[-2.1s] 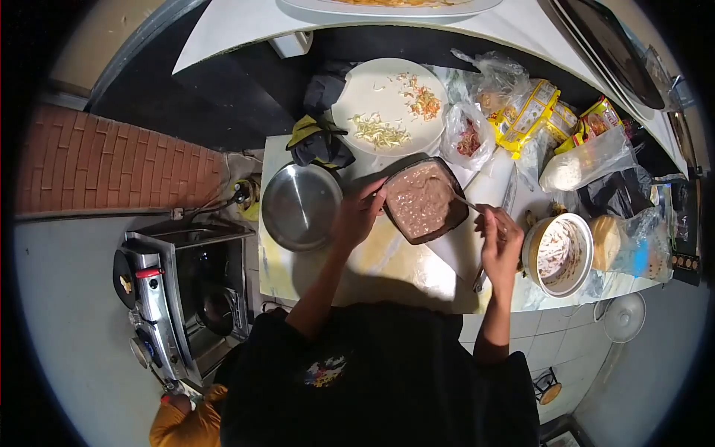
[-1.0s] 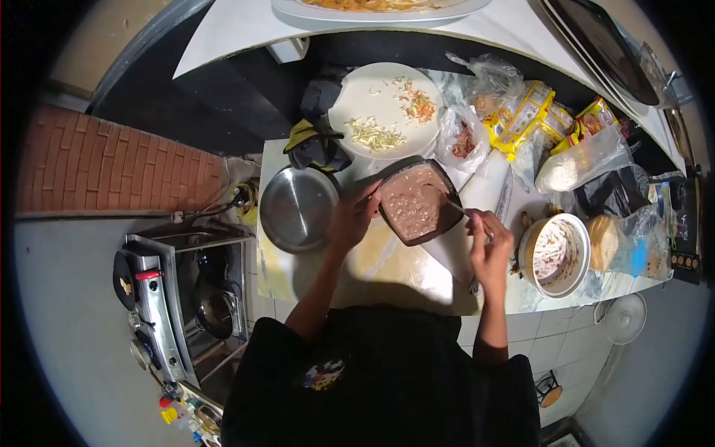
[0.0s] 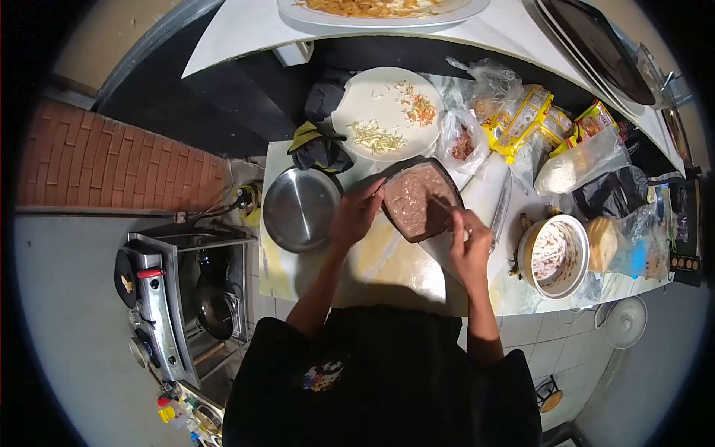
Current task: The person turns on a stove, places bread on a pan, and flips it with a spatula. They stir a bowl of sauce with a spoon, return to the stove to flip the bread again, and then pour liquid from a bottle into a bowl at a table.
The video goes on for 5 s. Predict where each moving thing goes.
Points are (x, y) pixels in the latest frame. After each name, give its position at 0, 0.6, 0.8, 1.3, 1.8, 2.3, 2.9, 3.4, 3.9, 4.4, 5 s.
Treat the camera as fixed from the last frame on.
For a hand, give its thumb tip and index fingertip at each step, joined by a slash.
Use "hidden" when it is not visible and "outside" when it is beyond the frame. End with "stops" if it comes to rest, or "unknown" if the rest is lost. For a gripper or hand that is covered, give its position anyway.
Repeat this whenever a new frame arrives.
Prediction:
square dark bowl of brown sauce: (421, 200) (418, 200) (416, 201) (409, 197) (407, 204) (406, 208) (379, 231) (241, 345) (225, 380) (196, 345) (175, 343)
metal spoon: (449, 209) (457, 207) (449, 211) (441, 220) (445, 206) (447, 207) (431, 210) (257, 325) (213, 359) (180, 315) (161, 316)
left hand: (380, 192)/(380, 180) (383, 198)/(376, 179) (412, 246)/(377, 185) (385, 233)/(364, 185) (376, 226)/(369, 203) (361, 211)/(366, 199) (324, 232)/(346, 224) (213, 348)/(219, 337) (221, 388)/(218, 374) (195, 362)/(187, 344) unknown
right hand: (458, 214)/(452, 212) (480, 216)/(471, 215) (459, 214)/(453, 215) (453, 220)/(446, 220) (466, 209)/(453, 211) (460, 201)/(448, 204) (418, 214)/(416, 214) (244, 326)/(253, 324) (209, 366)/(220, 363) (171, 334)/(171, 328) (161, 309)/(162, 307)

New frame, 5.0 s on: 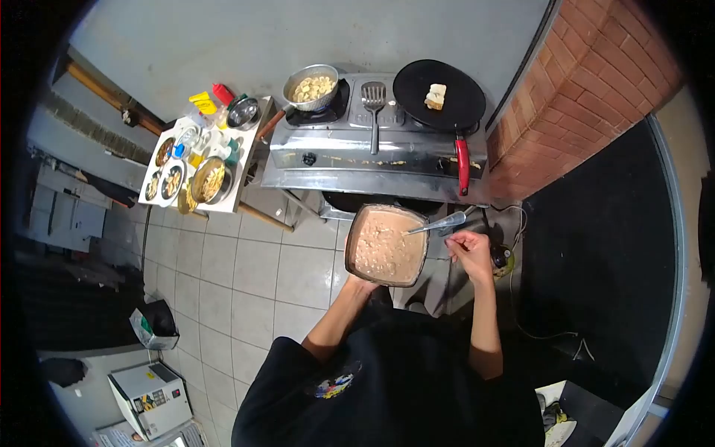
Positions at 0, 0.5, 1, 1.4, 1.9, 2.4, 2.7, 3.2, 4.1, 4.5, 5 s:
square dark bowl of brown sauce: (383, 248) (367, 190) (372, 165) (384, 159) (389, 161) (384, 162) (366, 161) (329, 174) (321, 223) (356, 319) (357, 375)
metal spoon: (433, 235) (412, 169) (396, 126) (413, 137) (416, 136) (416, 143) (383, 137) (327, 135) (310, 219) (376, 365) (370, 416)
right hand: (447, 241)/(449, 241) (415, 169)/(416, 162) (409, 141)/(406, 139) (431, 146)/(422, 154) (435, 151)/(428, 154) (434, 149)/(426, 156) (410, 142)/(405, 151) (349, 141)/(346, 143) (340, 223)/(337, 225) (402, 370)/(392, 362) (372, 411)/(388, 399)

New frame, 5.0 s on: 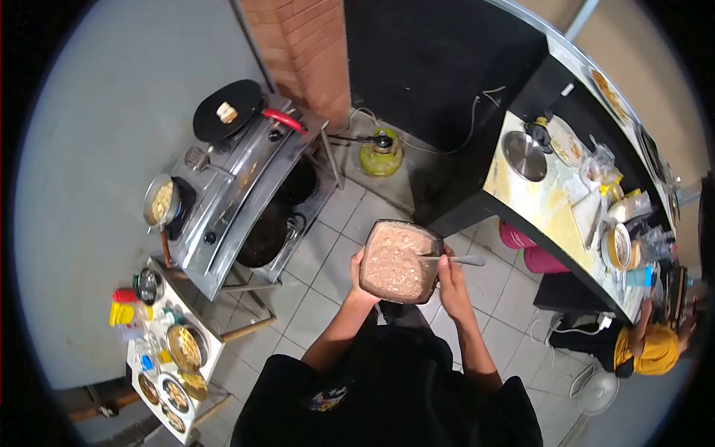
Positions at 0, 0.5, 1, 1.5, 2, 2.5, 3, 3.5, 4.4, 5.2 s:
square dark bowl of brown sauce: (400, 261) (435, 250) (514, 195) (531, 157) stops
metal spoon: (447, 258) (480, 258) (546, 205) (558, 161) (555, 158) (554, 159) (554, 159) hidden hidden hidden
left hand: (355, 248)/(387, 237) (400, 223)/(426, 225) (498, 169)/(491, 180) (516, 139)/(510, 153) (515, 138)/(508, 152) (482, 131)/(481, 143) (318, 262)/(327, 244) (266, 380)/(254, 381) (187, 395)/(185, 394) (160, 378)/(161, 375)
right hand: (443, 257)/(440, 245) (466, 262)/(471, 250) (533, 207)/(532, 204) (549, 159)/(544, 163) (546, 161)/(540, 166) (532, 157)/(532, 160) (336, 266)/(320, 250) (242, 350)/(248, 362) (194, 372)/(190, 373) (175, 370)/(173, 365)

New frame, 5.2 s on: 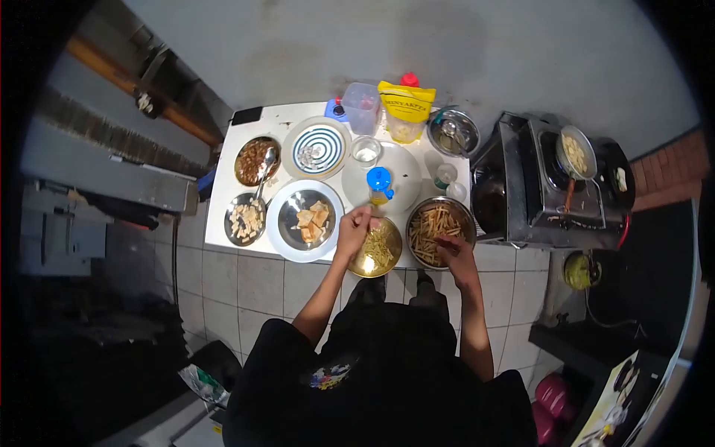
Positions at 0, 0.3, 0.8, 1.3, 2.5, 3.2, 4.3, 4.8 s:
left hand: (374, 214)/(371, 209) (385, 203)/(363, 174) (387, 195)/(381, 177) (395, 191)/(390, 172) (399, 229)/(401, 217) (461, 240)/(455, 241) (594, 242)/(590, 245) (596, 223)/(593, 228)
right hand: (438, 251)/(437, 239) (441, 257)/(440, 245) (458, 261)/(455, 254) (456, 269)/(457, 259) (451, 261)/(455, 266) (477, 262)/(479, 265) (596, 242)/(596, 240) (605, 219)/(604, 219)

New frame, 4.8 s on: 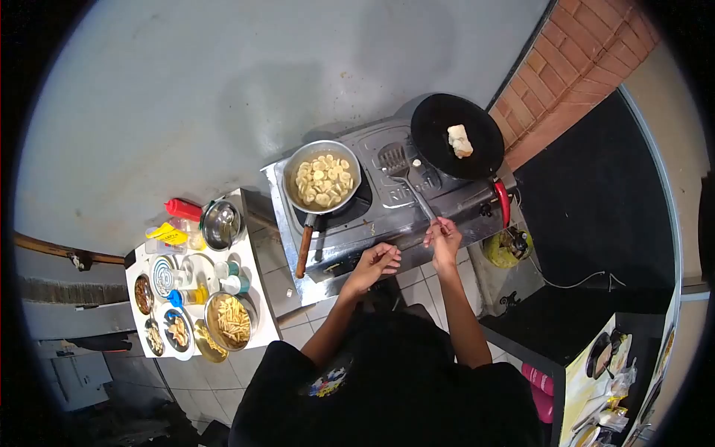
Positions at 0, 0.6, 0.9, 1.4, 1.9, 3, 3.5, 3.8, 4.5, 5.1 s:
slotted metal spatula: (408, 182) (467, 175) (521, 157) (519, 134) (519, 133) (519, 142) (503, 130) (499, 131) stops
left hand: (393, 249)/(398, 254) (426, 234)/(431, 236) (447, 202)/(451, 206) (475, 201)/(475, 210) (510, 208)/(497, 205) (513, 200)/(508, 203) (515, 196)/(513, 206) stops
right hand: (433, 221)/(434, 220) (531, 195)/(520, 190) (560, 155)/(554, 155) (532, 125)/(531, 123) (537, 124)/(535, 120) (537, 126)/(535, 126) (519, 109)/(515, 111) stops

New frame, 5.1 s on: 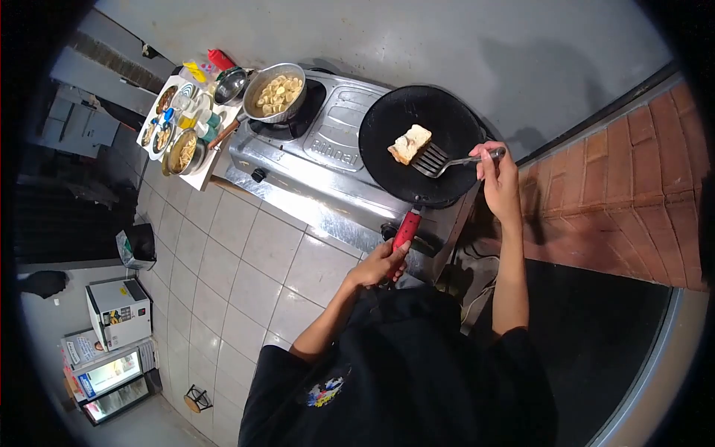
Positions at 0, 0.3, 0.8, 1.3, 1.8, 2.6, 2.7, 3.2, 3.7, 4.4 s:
slotted metal spatula: (450, 162) (454, 164) (449, 160) (449, 158) (445, 151) (438, 138) (432, 133) (389, 98) (379, 101) (376, 101)
piece of toasted bread: (410, 144) (410, 144) (404, 142) (403, 140) (398, 135) (390, 127) (388, 125) (380, 124) (385, 127) (387, 129)

